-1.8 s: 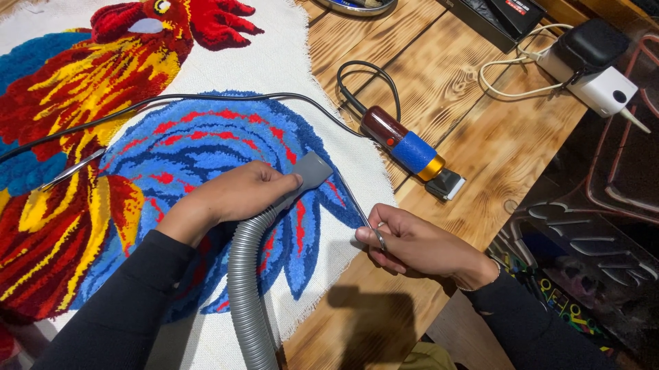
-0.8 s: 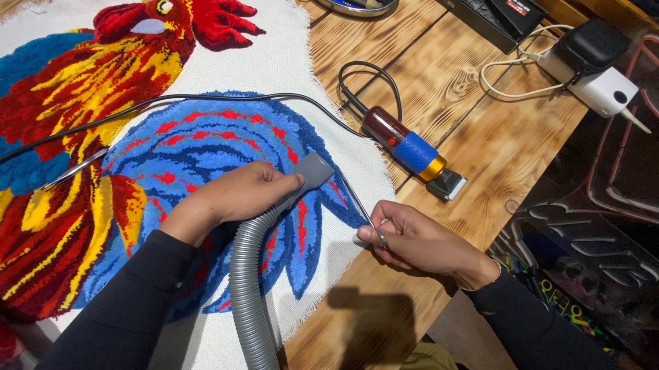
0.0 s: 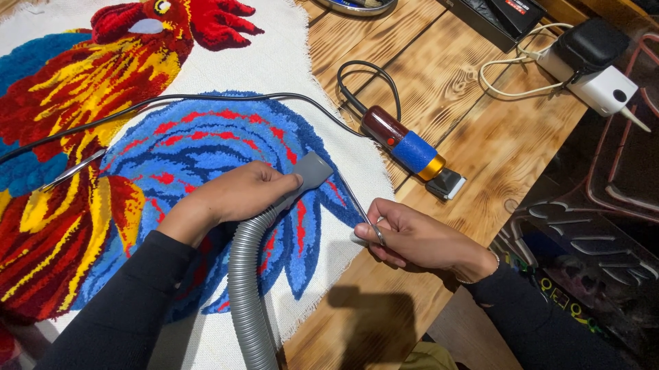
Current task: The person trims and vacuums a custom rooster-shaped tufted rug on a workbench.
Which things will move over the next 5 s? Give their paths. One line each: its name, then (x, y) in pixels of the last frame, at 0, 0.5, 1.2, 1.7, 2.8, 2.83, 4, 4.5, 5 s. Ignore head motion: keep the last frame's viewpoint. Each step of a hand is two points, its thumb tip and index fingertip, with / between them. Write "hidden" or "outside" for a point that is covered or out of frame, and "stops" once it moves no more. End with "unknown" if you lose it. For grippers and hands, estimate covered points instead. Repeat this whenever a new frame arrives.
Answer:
left hand: (299, 182)/(278, 212) (298, 183)/(279, 212) (297, 183)/(279, 211) (296, 182)/(277, 211) (293, 170)/(286, 202) (293, 170)/(286, 202) (291, 166)/(285, 200) stops

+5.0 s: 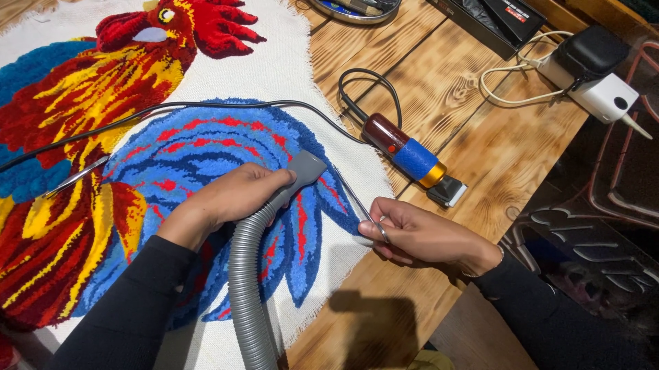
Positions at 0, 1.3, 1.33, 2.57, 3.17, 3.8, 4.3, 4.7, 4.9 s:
gray vacuum nozzle with ribbed hose: (302, 172) (303, 173) (303, 173) (299, 167) (299, 166) (294, 165) stops
long metal scissors: (361, 209) (361, 205) (361, 205) (358, 201) (357, 200) (355, 198) (356, 192) (353, 193) (353, 198)
left hand: (292, 173)/(288, 207) (293, 174)/(289, 208) (292, 174)/(289, 208) (289, 169)/(286, 204) (288, 168)/(286, 203) (286, 164)/(284, 199) (280, 159)/(283, 196) stops
right hand: (361, 222)/(381, 235) (358, 216)/(376, 227) (358, 216)/(376, 227) (356, 218)/(374, 222) (354, 216)/(374, 222) (352, 209)/(372, 219) (352, 209)/(372, 215) (348, 204)/(365, 212) (344, 209)/(367, 216)

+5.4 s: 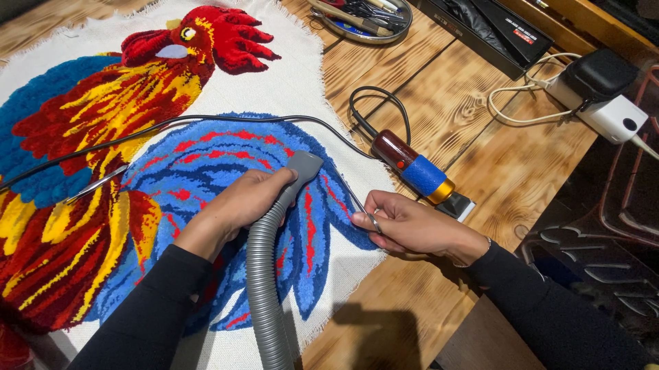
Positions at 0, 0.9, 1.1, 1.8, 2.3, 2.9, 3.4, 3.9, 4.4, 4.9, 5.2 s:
gray vacuum nozzle with ribbed hose: (301, 171) (299, 171) (300, 171) (300, 171) (304, 173) (306, 170) (304, 169) (305, 170) (305, 170) (304, 167) (310, 160)
long metal scissors: (359, 206) (359, 205) (359, 200) (357, 201) (357, 201) (355, 197) (356, 194) (355, 195) (356, 195) (360, 187) (358, 175)
left hand: (292, 170)/(291, 207) (292, 169)/(290, 206) (291, 169)/(290, 206) (291, 170)/(290, 207) (295, 172)/(287, 202) (298, 169)/(288, 198) (296, 168)/(289, 198) (295, 168)/(287, 199) (295, 167)/(288, 199) (295, 167)/(287, 197) (306, 161)/(282, 179)
right hand: (354, 216)/(375, 225) (353, 215)/(372, 222) (357, 213)/(375, 220) (353, 213)/(371, 217) (351, 213)/(371, 218) (351, 207)/(368, 215) (355, 205)/(368, 214) (350, 206)/(368, 214) (350, 206)/(368, 211) (354, 201)/(370, 212) (347, 192)/(344, 173)

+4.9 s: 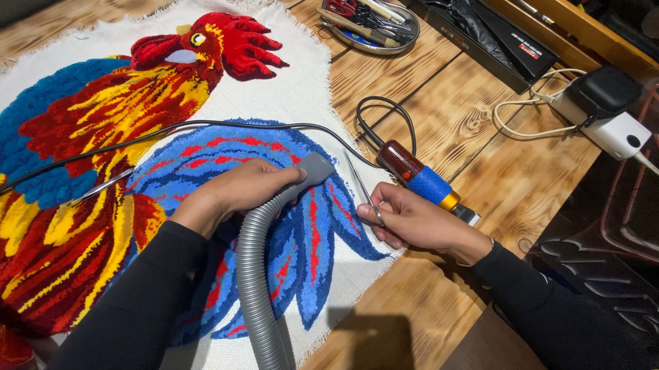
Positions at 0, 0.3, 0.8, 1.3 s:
gray vacuum nozzle with ribbed hose: (311, 173) (316, 166) (320, 163) (334, 192)
left hand: (302, 173)/(292, 203) (313, 167)/(288, 185) (324, 155)/(286, 171) (340, 187)/(305, 200)
right hand: (360, 208)/(376, 219) (354, 200)/(350, 180) (354, 206)/(356, 172) (359, 203)/(355, 170)

